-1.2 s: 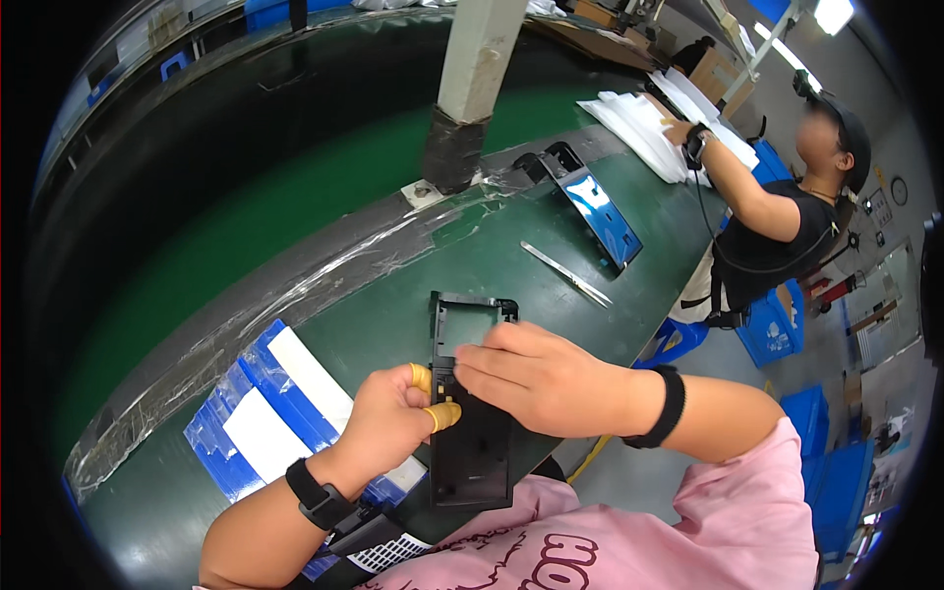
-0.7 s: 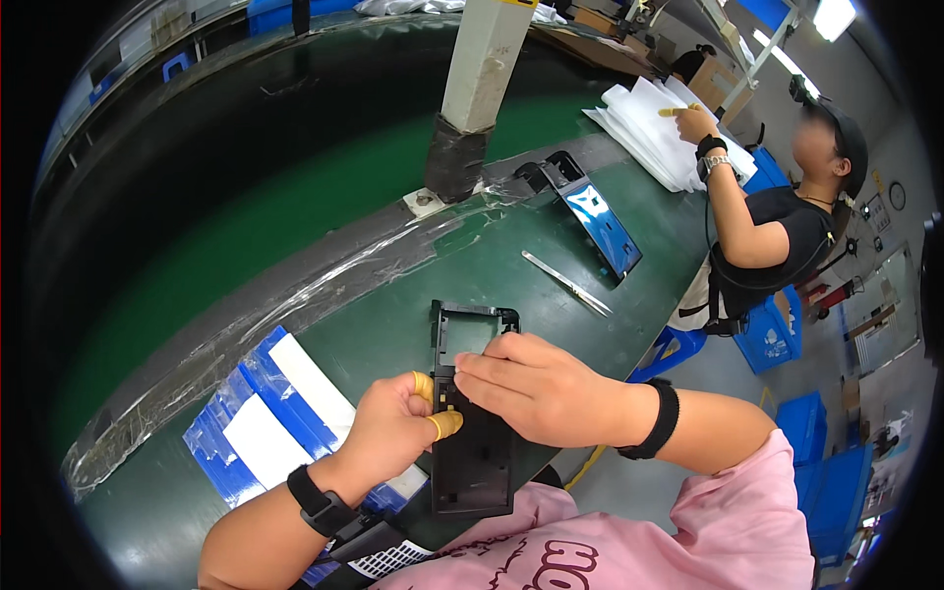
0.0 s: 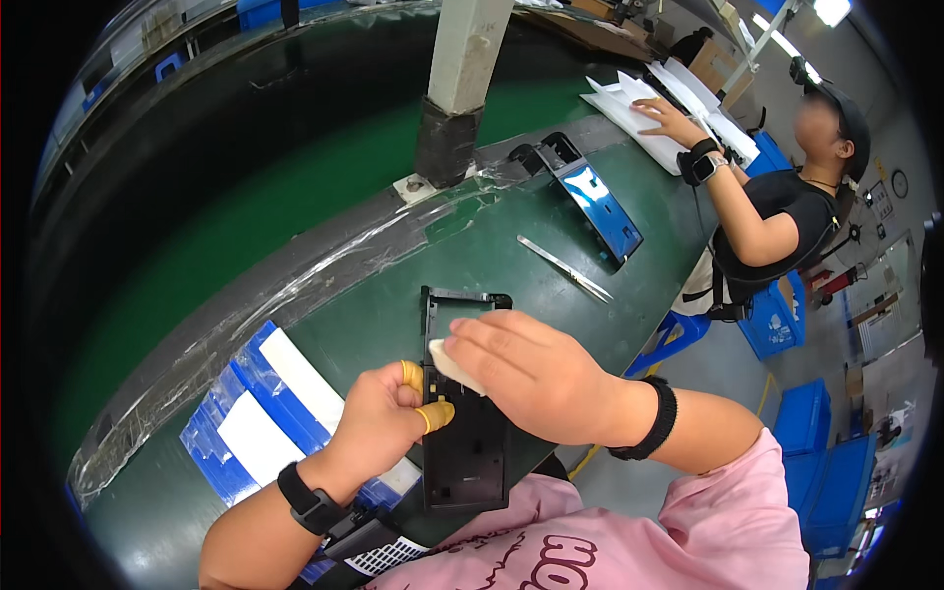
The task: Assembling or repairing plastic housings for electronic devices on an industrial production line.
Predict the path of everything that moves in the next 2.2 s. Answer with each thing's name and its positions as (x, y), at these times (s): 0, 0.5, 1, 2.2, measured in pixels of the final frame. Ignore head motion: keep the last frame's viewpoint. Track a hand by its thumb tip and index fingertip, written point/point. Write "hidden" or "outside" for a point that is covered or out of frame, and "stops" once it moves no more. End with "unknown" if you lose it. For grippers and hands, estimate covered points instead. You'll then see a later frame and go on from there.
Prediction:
small white wiping pad: (453, 366) (450, 359) (412, 356) (449, 351)
right hand: (488, 379)/(462, 340) (497, 394)/(471, 358) (472, 390)/(439, 357) (487, 352)/(449, 335)

